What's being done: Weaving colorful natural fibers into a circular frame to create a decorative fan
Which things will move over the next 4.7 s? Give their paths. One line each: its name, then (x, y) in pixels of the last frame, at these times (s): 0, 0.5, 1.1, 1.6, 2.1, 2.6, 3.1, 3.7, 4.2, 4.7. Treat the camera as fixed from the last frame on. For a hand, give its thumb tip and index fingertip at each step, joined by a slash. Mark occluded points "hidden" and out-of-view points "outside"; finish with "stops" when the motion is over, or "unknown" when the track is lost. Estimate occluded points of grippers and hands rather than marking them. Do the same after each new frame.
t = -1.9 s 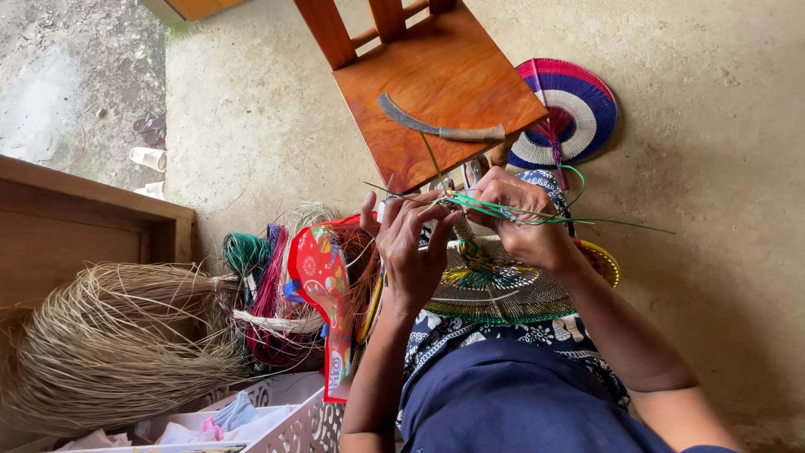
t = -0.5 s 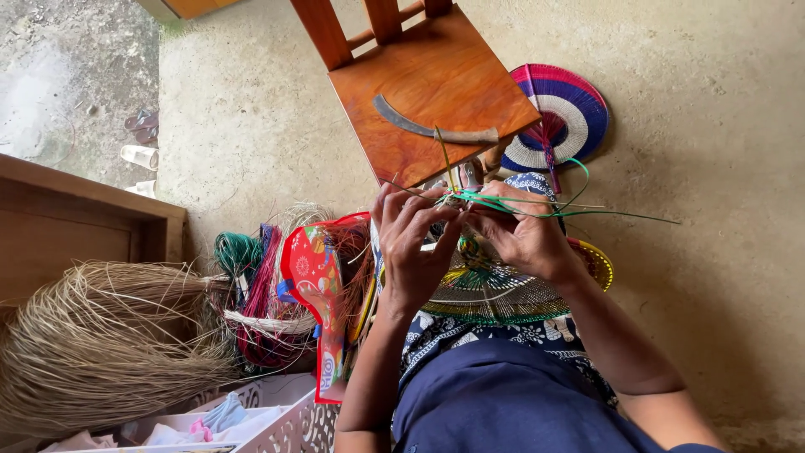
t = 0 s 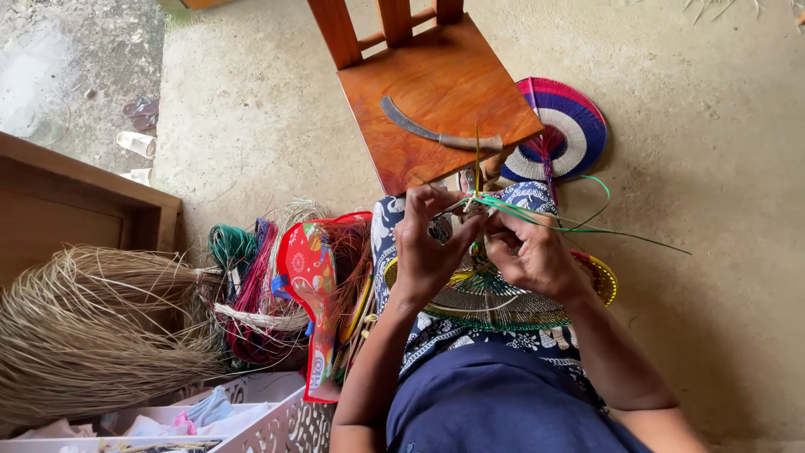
left hand: (482, 215)/(450, 201) (479, 212)/(468, 184) (456, 219)/(465, 203) (465, 210)/(464, 205) (460, 212)/(463, 206) (455, 208)/(460, 200) (451, 205)/(457, 199) (448, 198)/(447, 198) (452, 189)/(451, 228) (450, 191)/(444, 229)
right hand: (490, 242)/(487, 242) (487, 213)/(485, 207) (483, 206)/(475, 211) (475, 203)/(468, 208) (474, 203)/(471, 207) (532, 223)/(509, 206) (481, 220)/(467, 210) (468, 210)/(465, 207) stops

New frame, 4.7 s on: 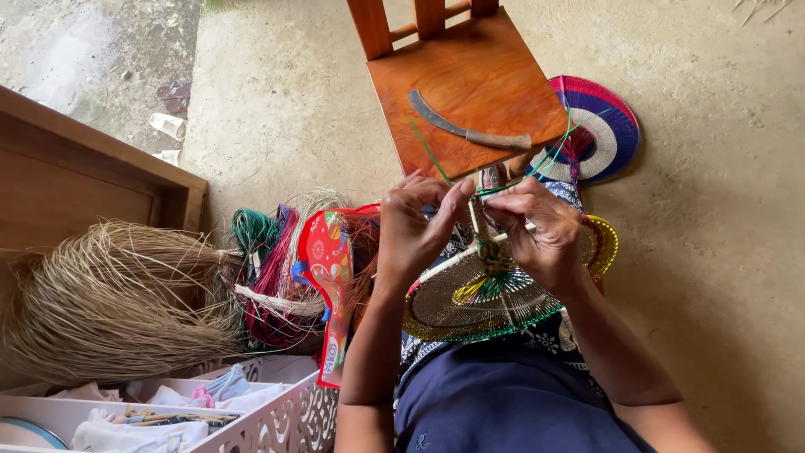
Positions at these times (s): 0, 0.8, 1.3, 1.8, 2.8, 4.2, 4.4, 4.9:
left hand: (471, 185)/(463, 224) (464, 187)/(461, 204) (462, 192)/(432, 201) (466, 205)/(460, 220) (482, 217)/(469, 213) (472, 206)/(468, 208) (475, 210)/(471, 205) (457, 198)/(455, 195)
right hand: (484, 205)/(483, 204) (480, 211)/(478, 209) (477, 217)/(475, 212) (475, 219)/(467, 218) (479, 226)/(479, 229) (464, 226)/(469, 218) (472, 224)/(474, 218) (482, 209)/(471, 199)

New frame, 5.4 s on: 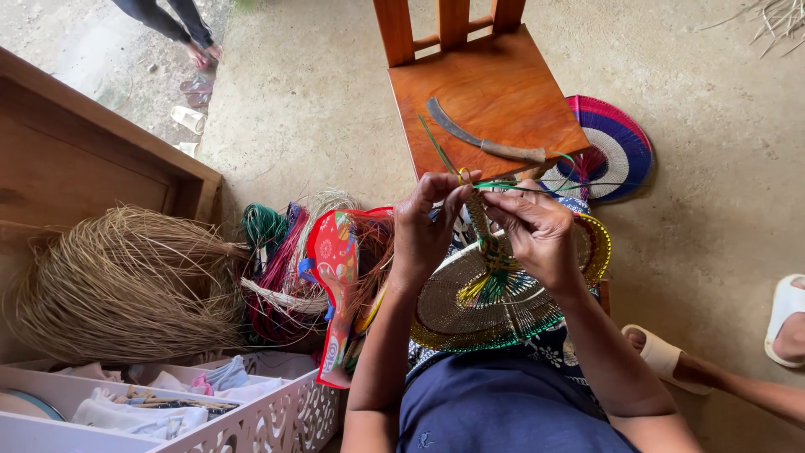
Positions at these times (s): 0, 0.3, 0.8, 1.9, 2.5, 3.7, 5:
right hand: (487, 206)/(480, 195) (481, 204)/(482, 193) (484, 204)/(484, 202) (483, 204)/(483, 201) (476, 216)/(487, 202) (512, 217)/(498, 200) (497, 207)/(500, 201)

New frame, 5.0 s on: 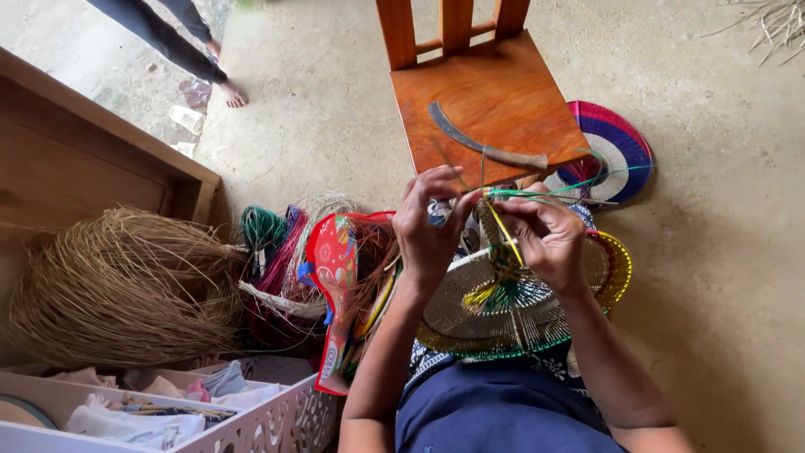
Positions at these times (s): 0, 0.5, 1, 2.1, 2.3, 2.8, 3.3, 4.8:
left hand: (477, 191)/(459, 193) (501, 227)/(488, 223) (473, 197)/(466, 199) (484, 204)/(482, 201) (483, 202)/(479, 200) (477, 196)/(482, 192) (480, 202)/(478, 195) (484, 210)/(481, 208)
right hand: (498, 216)/(501, 210) (491, 216)/(491, 204) (493, 212)/(491, 207) (483, 223)/(492, 210) (481, 222)/(495, 207) (498, 244)/(503, 244) (517, 221)/(501, 204) (500, 220)/(500, 218)

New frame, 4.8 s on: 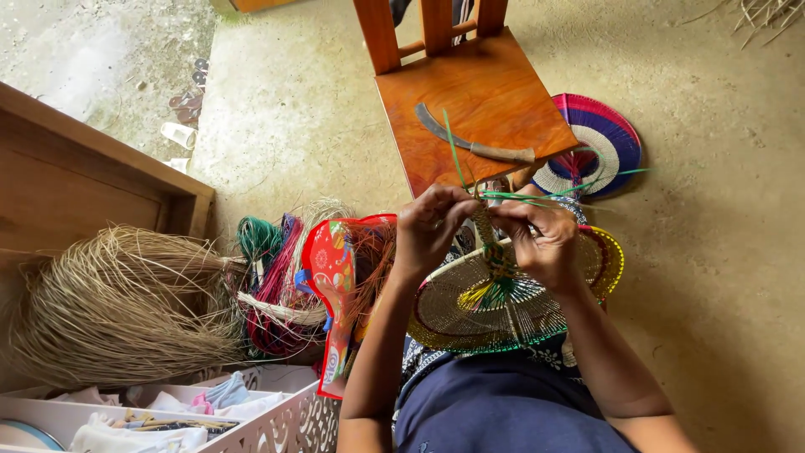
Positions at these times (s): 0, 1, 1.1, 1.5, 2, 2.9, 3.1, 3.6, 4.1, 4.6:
woven straw fan with yellow and green trim: (504, 286) (504, 287) (504, 286) (503, 282) (504, 281) (504, 293) (500, 291) (482, 282) stops
left hand: (474, 206)/(470, 203) (480, 207)/(472, 206) (481, 207)/(472, 205) (478, 202)/(477, 204) (481, 210)/(482, 208) (475, 217)/(467, 221) (474, 215)/(457, 214) (482, 217)/(478, 202) (450, 213)/(455, 199) (454, 216)/(460, 202)
right hand: (490, 215)/(490, 213) (487, 215)/(483, 210) (491, 213)/(486, 210) (487, 216)/(487, 210) (485, 220)/(494, 208) (482, 278)/(500, 246) (480, 247)/(485, 249) (498, 246)/(503, 251) (502, 233)/(488, 220) (476, 229)/(466, 220)

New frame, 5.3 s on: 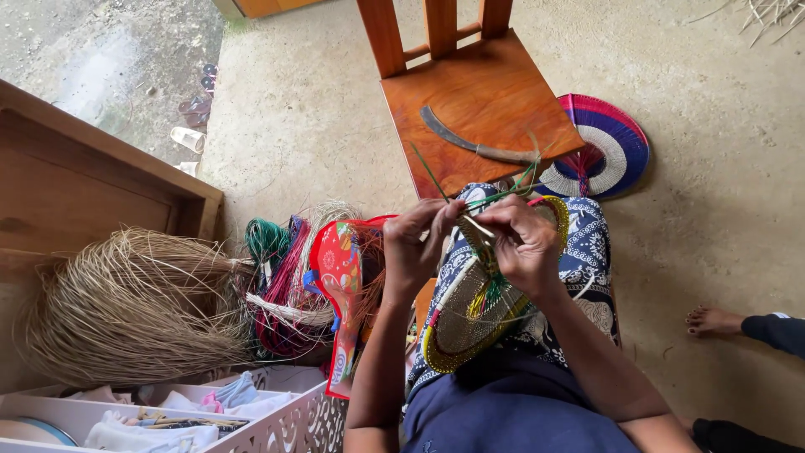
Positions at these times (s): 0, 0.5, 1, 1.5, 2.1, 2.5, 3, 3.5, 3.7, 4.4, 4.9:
left hand: (451, 207)/(462, 205) (487, 250)/(484, 251) (459, 213)/(446, 220) (459, 208)/(446, 218) (473, 214)/(466, 220) (465, 214)/(459, 218) (464, 211)/(460, 212) (462, 211)/(454, 209) (460, 215)/(452, 209) (482, 249)/(473, 245) (455, 215)/(447, 222)
right hand: (480, 219)/(475, 221) (474, 222)/(472, 221) (475, 219)/(473, 220) (475, 220)/(472, 220) (469, 226)/(482, 228) (480, 243)/(485, 250) (495, 232)/(479, 217) (482, 225)/(471, 217) (479, 222)/(471, 216) (470, 223)/(467, 221) (470, 220)/(467, 220)

